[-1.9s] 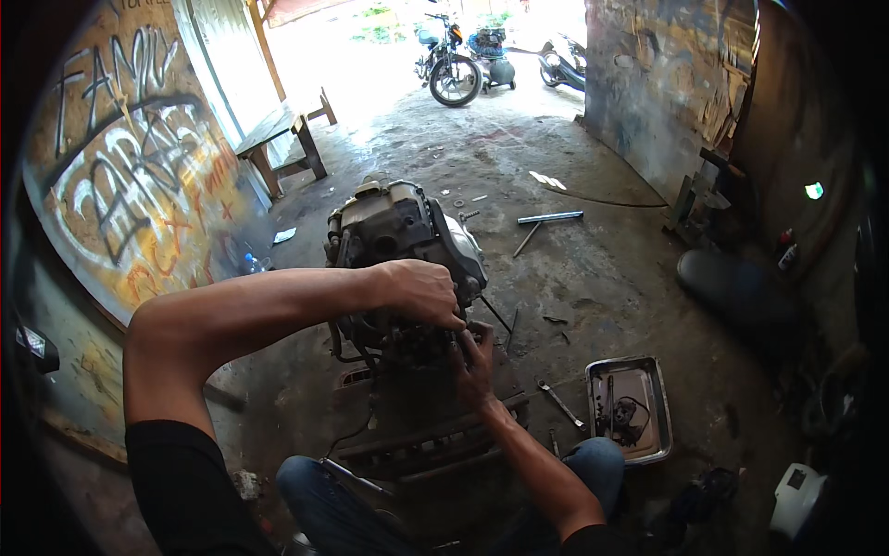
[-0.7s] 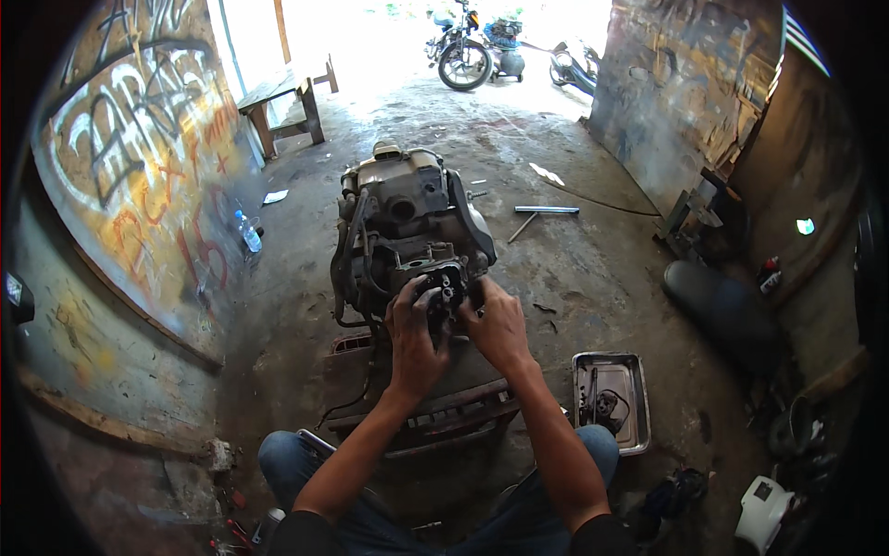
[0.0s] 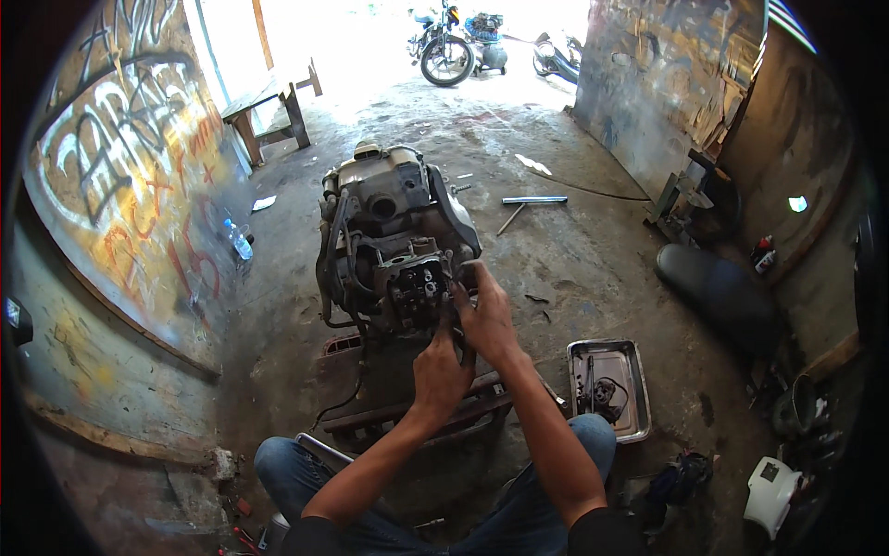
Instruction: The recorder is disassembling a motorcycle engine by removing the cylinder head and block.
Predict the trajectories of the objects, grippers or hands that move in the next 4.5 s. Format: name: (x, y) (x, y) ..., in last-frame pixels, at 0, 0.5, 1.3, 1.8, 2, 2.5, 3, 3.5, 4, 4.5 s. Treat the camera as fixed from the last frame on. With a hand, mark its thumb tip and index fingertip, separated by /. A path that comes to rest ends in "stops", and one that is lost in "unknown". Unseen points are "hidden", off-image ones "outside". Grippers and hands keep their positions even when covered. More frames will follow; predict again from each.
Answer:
round metal cam sprocket: (460, 288) (458, 282) (460, 293) (490, 305) (607, 302) (606, 407) (603, 403) (603, 403) hidden hidden
dark T-handle socket wrench: (590, 386) (590, 386) (590, 386) (590, 386) (590, 386) (590, 386) (590, 386) (590, 386) (603, 392) (511, 327)
left hand: (467, 345)/(443, 303) (474, 351)/(456, 323) (467, 349)/(457, 327) (445, 343)/(434, 322) (387, 309)/(381, 291) (439, 238)/(431, 227) (429, 235)/(430, 226) (422, 233)/(425, 227) (444, 242)/(441, 230) (446, 236)/(441, 245)
right hand: (456, 287)/(464, 273) (457, 296)/(450, 279) (450, 296)/(458, 283) (478, 308)/(494, 301) (630, 305)/(627, 302) (620, 412)/(624, 417) (593, 423)/(604, 421) (579, 436)/(588, 432) (626, 403)/(612, 407) (529, 363)/(534, 336)

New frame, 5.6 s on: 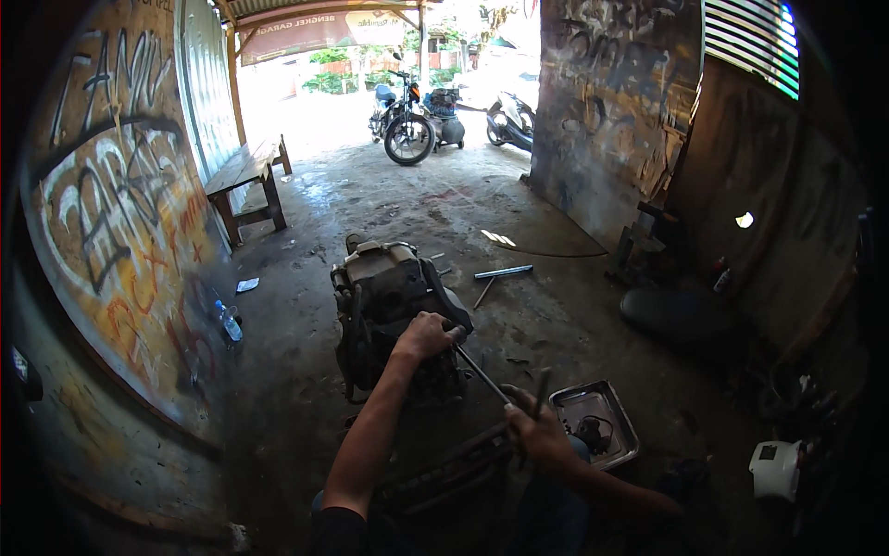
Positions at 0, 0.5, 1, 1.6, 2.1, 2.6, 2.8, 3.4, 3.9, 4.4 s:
left hand: (462, 331)/(445, 330) (464, 333)/(449, 332) (461, 333)/(445, 332) (460, 331)/(446, 332) (454, 317)/(451, 326) (514, 403)/(545, 417) (532, 405)/(549, 416) (555, 417)/(553, 413) (539, 377)/(554, 374) (519, 383)/(545, 376)
right hand: (507, 411)/(502, 397) (526, 407)/(521, 394) (512, 409)/(512, 389) (519, 397)/(523, 403) (526, 357)/(518, 349) (536, 339)/(521, 379) (512, 346)/(517, 386) (485, 379)/(508, 401) (468, 451)/(488, 447) (548, 428)/(564, 410)

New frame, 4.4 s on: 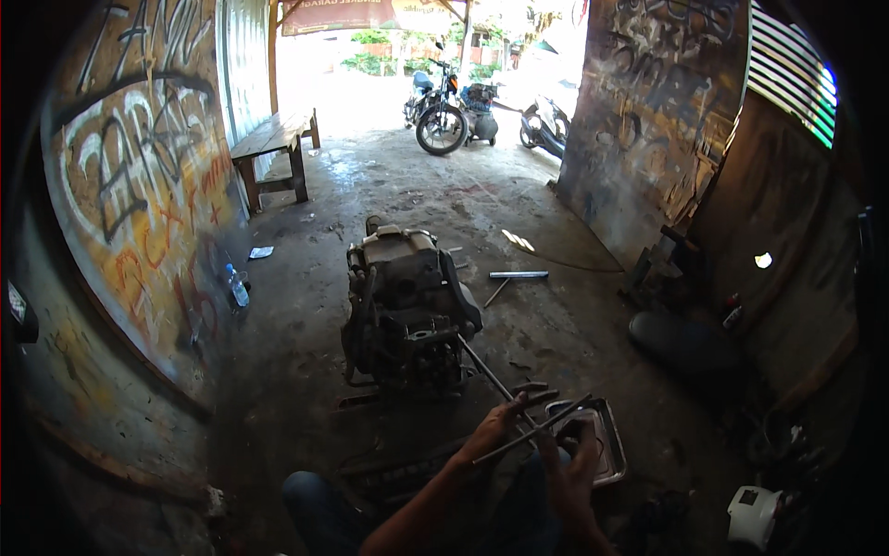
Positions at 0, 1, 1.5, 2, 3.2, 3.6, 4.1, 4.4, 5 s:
dark T-handle socket wrench: (503, 391) (507, 394) (501, 392) (490, 381) (510, 388) (496, 379) (495, 376) (496, 371) (511, 373)
left hand: (518, 388)/(544, 385) (498, 376)/(510, 392) (505, 394)/(508, 392) (500, 378)/(511, 388) (501, 374)/(512, 380) (495, 377)/(504, 385) (456, 353)/(453, 319) (459, 348)/(451, 322) (455, 343)/(454, 320)
right hand: (541, 438)/(559, 422) (527, 453)/(514, 428) (518, 474)/(510, 453) (528, 429)/(523, 405) (504, 497)/(505, 478) (510, 388)/(508, 376) (502, 379)/(502, 368) (496, 370)/(498, 358) (510, 373)/(509, 367)

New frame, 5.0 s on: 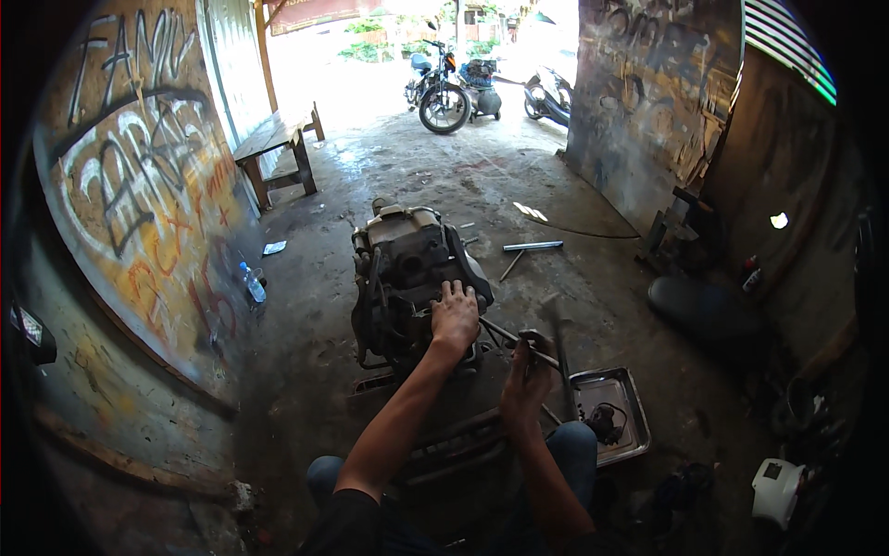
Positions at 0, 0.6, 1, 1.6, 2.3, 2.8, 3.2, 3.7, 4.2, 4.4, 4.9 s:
dark T-handle socket wrench: (522, 345) (524, 337) (513, 336) (524, 331) (522, 327) (526, 322) (514, 338) (522, 342) (654, 392) (663, 408) (638, 403)
left hand: (467, 317)/(465, 295) (469, 320)/(464, 295) (468, 322)/(464, 294) (472, 321)/(464, 294) (466, 318)/(463, 297) (473, 318)/(465, 295) (467, 311)/(464, 296) (470, 323)/(471, 299) (482, 314)/(479, 306) (486, 328)/(485, 313) (593, 401)/(588, 389)
right hand: (521, 345)/(521, 339) (524, 366)/(540, 348) (567, 332)/(539, 321) (567, 355)/(580, 319) (582, 353)/(558, 326) (581, 343)/(561, 314) (568, 323)/(530, 354) (582, 330)/(548, 359) (720, 409)/(696, 434) (716, 421)/(695, 443) (694, 424)/(669, 446)

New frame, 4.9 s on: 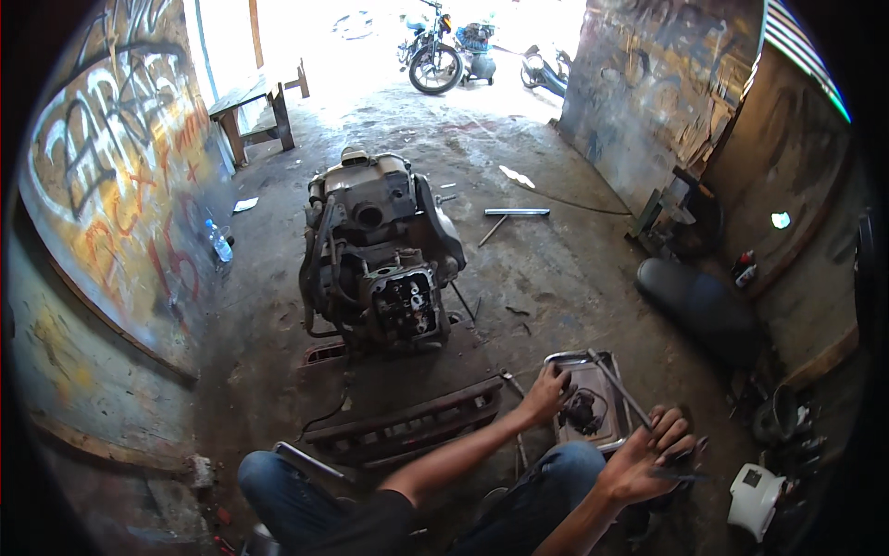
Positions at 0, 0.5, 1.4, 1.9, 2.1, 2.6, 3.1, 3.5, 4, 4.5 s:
dark T-handle socket wrench: (635, 406) (556, 386) (510, 346) (482, 366) (480, 373) (475, 366) stops
left hand: (575, 388)/(572, 375) (560, 404)/(559, 400) (446, 330)/(445, 312) (440, 323)/(446, 310) (444, 320)/(452, 309) (449, 318)/(457, 315) (447, 316)/(455, 311) (444, 320)/(453, 311) (435, 322)/(446, 312) (442, 321)/(446, 310)
right hand: (698, 438)/(666, 462) (625, 422)/(590, 456) (574, 349)/(550, 387) (531, 375)/(501, 382) (499, 369)/(466, 369) (490, 403)/(478, 397) (498, 395)/(493, 390) (498, 394)/(491, 392) (492, 389)/(501, 394) (482, 394)/(480, 392)

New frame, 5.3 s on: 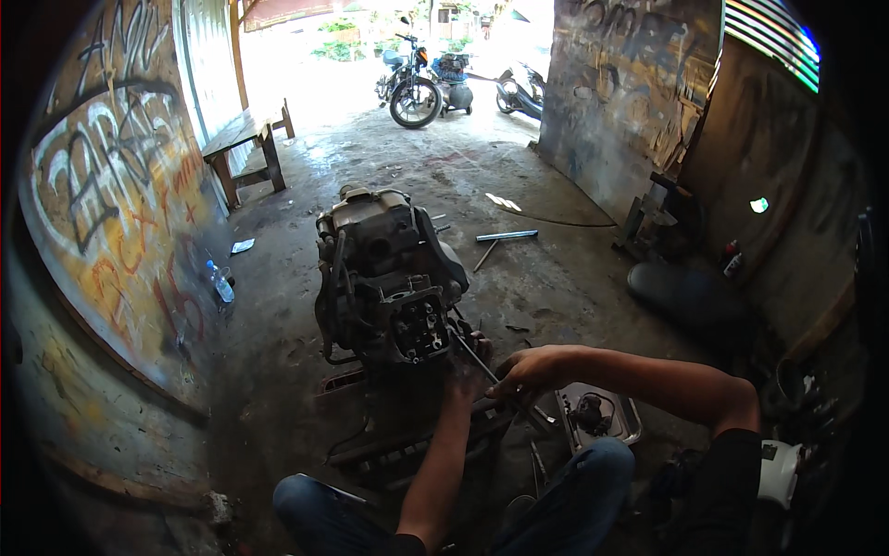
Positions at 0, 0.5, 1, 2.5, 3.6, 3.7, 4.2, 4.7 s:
dark T-handle socket wrench: (490, 374) (503, 366) (651, 392) hidden hidden hidden hidden hidden
left hand: (447, 342)/(456, 325) (453, 336)/(456, 324) (458, 349)/(464, 338) (367, 302)/(370, 296) (383, 300)/(399, 287) (381, 300)/(395, 291) stops
right hand: (495, 394)/(500, 398) (533, 391)/(526, 394) (643, 415)/(648, 407) (463, 343)/(492, 294) (382, 326)/(431, 287) (382, 325)/(431, 284) stops

